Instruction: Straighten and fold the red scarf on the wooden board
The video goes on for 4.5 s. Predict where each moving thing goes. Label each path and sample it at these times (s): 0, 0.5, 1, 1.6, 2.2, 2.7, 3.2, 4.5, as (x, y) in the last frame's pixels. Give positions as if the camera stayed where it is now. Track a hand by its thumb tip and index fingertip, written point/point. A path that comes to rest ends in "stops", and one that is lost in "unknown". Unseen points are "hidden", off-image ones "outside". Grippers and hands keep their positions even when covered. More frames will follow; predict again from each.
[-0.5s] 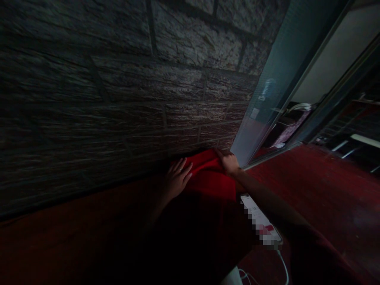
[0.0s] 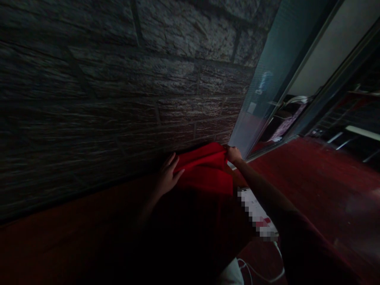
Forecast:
red scarf: (205, 171) (200, 170) (197, 171) (197, 172) (195, 174) (196, 173) (205, 166) (206, 162)
left hand: (182, 169)/(179, 157) (165, 165)/(163, 154) (162, 165)/(162, 157) (161, 174)/(157, 163) (160, 174)/(159, 169) (161, 173)/(162, 168) (222, 136)/(217, 140) unknown
right hand: (226, 151)/(223, 146) (228, 148)/(226, 141) (226, 152)/(224, 146) (227, 151)/(226, 146) (221, 157)/(222, 153) (223, 155)/(224, 154) (234, 142)/(230, 140) (244, 153)/(240, 155)

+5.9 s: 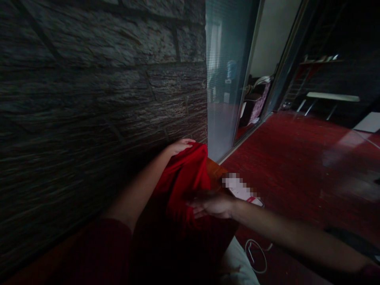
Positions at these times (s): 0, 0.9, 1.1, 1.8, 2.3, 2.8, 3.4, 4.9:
left hand: (195, 147)/(196, 143) (186, 145)/(186, 147) (181, 151)/(181, 156) (164, 169)/(160, 158) (152, 181)/(143, 173) (150, 182)/(143, 173) (156, 182)/(148, 173) (152, 185)/(148, 175)

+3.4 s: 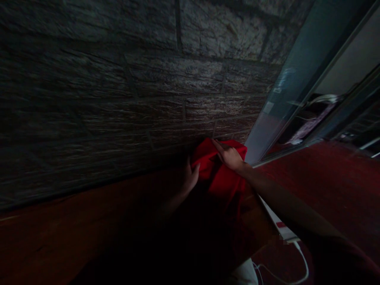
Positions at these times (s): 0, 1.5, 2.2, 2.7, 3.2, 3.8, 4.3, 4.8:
left hand: (197, 164)/(191, 154) (191, 166)/(189, 155) (189, 153)/(191, 149) (194, 160)/(195, 152) (194, 161)/(194, 153) (220, 148)/(220, 149) (225, 142)/(221, 146) (241, 133)/(235, 140)
right hand: (218, 152)/(212, 139) (195, 153)/(197, 147) unknown

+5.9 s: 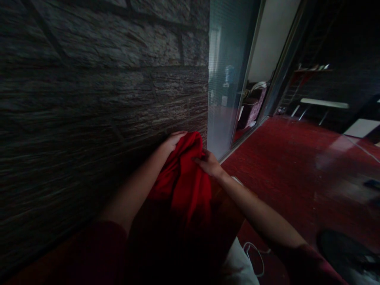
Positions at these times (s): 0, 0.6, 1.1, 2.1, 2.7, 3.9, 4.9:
red scarf: (185, 178) (183, 182) (186, 191) (190, 194) (191, 192) (187, 177) (187, 180)
left hand: (189, 133)/(187, 132) (184, 132)/(185, 133) (197, 145)/(194, 144) (204, 149)/(202, 151) (204, 146)/(199, 151) (168, 178)/(163, 165) (152, 181)/(150, 171)

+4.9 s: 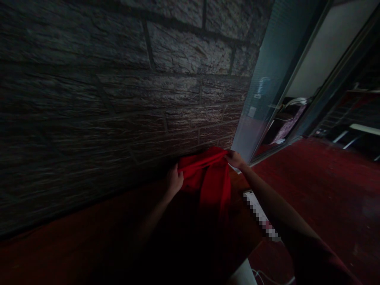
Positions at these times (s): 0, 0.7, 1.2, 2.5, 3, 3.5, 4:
left hand: (181, 170)/(180, 161) (179, 177)/(175, 168) (180, 177)/(177, 166) (181, 172)/(177, 163) (179, 174)/(177, 163) (179, 176)/(176, 164) (182, 173)/(175, 160)
right hand: (224, 157)/(223, 155) (226, 157)/(226, 157) (226, 159)/(225, 158) (224, 176)/(224, 175) (224, 176)/(226, 173) (229, 180)/(229, 178) (233, 166)/(239, 156)

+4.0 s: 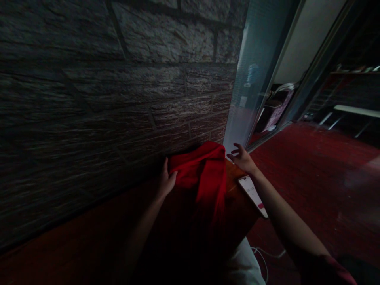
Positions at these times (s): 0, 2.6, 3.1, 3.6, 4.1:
left hand: (175, 169)/(167, 157) (168, 166)/(174, 161) (170, 173)/(172, 166) (177, 182)/(180, 175) (173, 178)/(175, 177)
right hand: (225, 156)/(231, 146) (208, 147)/(208, 140) (183, 182)/(174, 160) (185, 166)/(179, 157) (188, 176)/(177, 165)

